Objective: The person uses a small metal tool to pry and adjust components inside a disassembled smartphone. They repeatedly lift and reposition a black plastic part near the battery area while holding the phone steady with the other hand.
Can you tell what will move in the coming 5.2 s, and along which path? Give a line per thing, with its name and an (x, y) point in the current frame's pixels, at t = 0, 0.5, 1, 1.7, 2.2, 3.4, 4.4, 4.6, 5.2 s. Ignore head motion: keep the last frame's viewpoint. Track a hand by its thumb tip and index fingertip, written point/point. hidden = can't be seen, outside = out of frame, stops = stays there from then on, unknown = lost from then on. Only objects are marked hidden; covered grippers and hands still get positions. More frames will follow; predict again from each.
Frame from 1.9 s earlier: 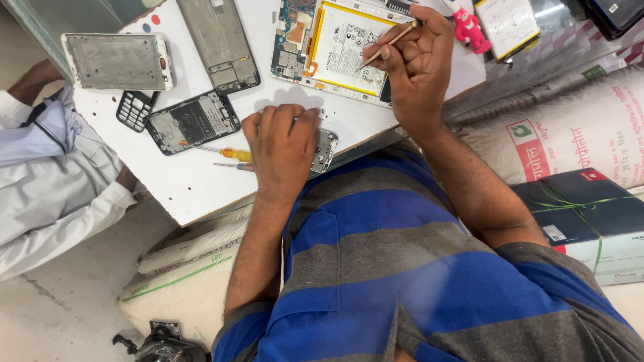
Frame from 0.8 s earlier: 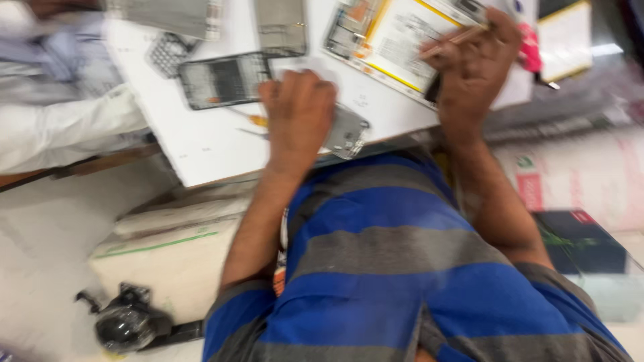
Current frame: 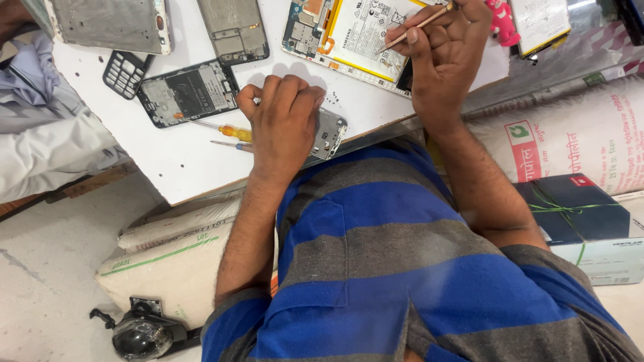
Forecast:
left hand: (318, 98)/(319, 92) (317, 102)/(325, 85) (321, 103)/(333, 95) (323, 106)/(335, 102) (312, 102)/(320, 96) (312, 102)/(319, 98) (290, 84)/(264, 59) (331, 105)/(324, 90) (342, 104)/(334, 107)

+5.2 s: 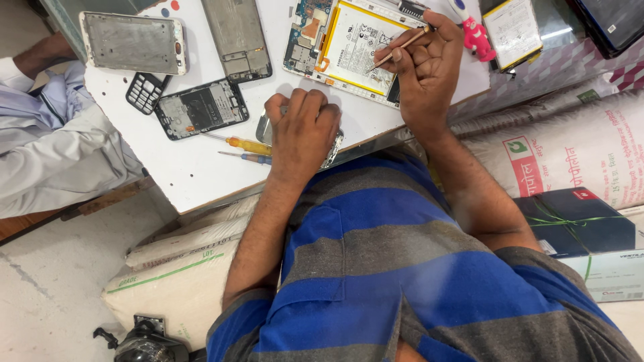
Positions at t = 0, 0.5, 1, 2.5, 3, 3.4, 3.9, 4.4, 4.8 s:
copper-colored precision screwdriver: (401, 48) (401, 47) (398, 50) (400, 46) (432, 51) (492, 55) (462, 78) (427, 123) (411, 120)
left hand: (337, 114)/(331, 117) (307, 111)/(308, 102) (319, 116)/(329, 108) (309, 118)/(319, 97) (288, 110)/(284, 109) (287, 113)/(275, 125) (336, 118)/(325, 115) (371, 112)/(376, 67) (375, 112)/(373, 71)
right hand: (398, 49)/(425, 22) (398, 49)/(425, 23) (397, 50)/(422, 24) (395, 47)/(425, 17) (432, 50)/(473, 20) (498, 55)/(536, 36) (471, 80)/(498, 73) (426, 126)/(447, 123) (413, 131)/(428, 132)

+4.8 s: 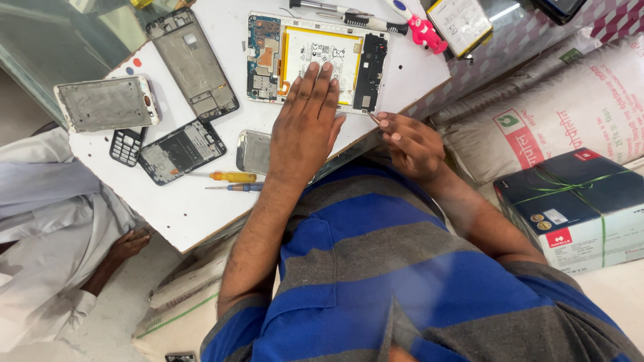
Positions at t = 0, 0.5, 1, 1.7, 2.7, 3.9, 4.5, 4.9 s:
copper-colored precision screwdriver: (378, 123) (377, 126) (373, 120) (382, 125) (382, 118) (428, 42) (412, 38) (411, 39)
black plastic speaker cover: (370, 72) (370, 72) (370, 72) (370, 72) (370, 72) (244, 101) (159, 126) (173, 128)
left hand: (346, 119)/(335, 82) (349, 117)/(337, 81) (348, 117)/(335, 82) (347, 116)/(333, 83) (358, 121)/(347, 84) (226, 140)/(221, 129) (170, 163)/(166, 168) (177, 164)/(177, 172)
right hand: (384, 132)/(395, 132) (376, 152)/(379, 153) (370, 153)/(366, 150) (394, 142)/(394, 142) (390, 139)/(384, 141) (436, 37)/(457, 12) (423, 27)/(434, 6) (422, 32)/(434, 12)

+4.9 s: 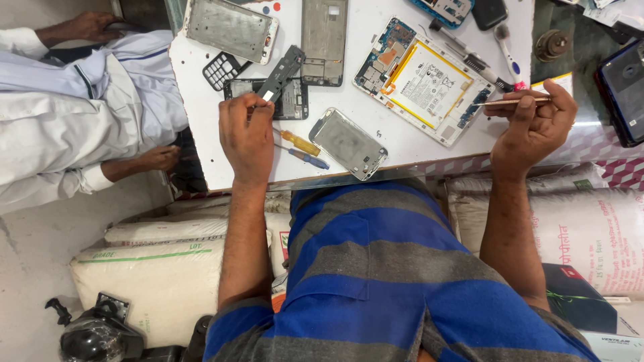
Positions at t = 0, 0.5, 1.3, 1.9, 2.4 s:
copper-colored precision screwdriver: (514, 101) (513, 102) (538, 99) (531, 101) (498, 99)
left hand: (271, 105)/(270, 110) (279, 113)/(277, 111) (377, 104)/(370, 78) (383, 108)/(370, 67) (385, 107)/(371, 76)
right hand: (529, 98)/(545, 88) (530, 101)/(546, 89) (544, 98)/(578, 87) (534, 99)/(584, 95) (496, 109)/(508, 114)

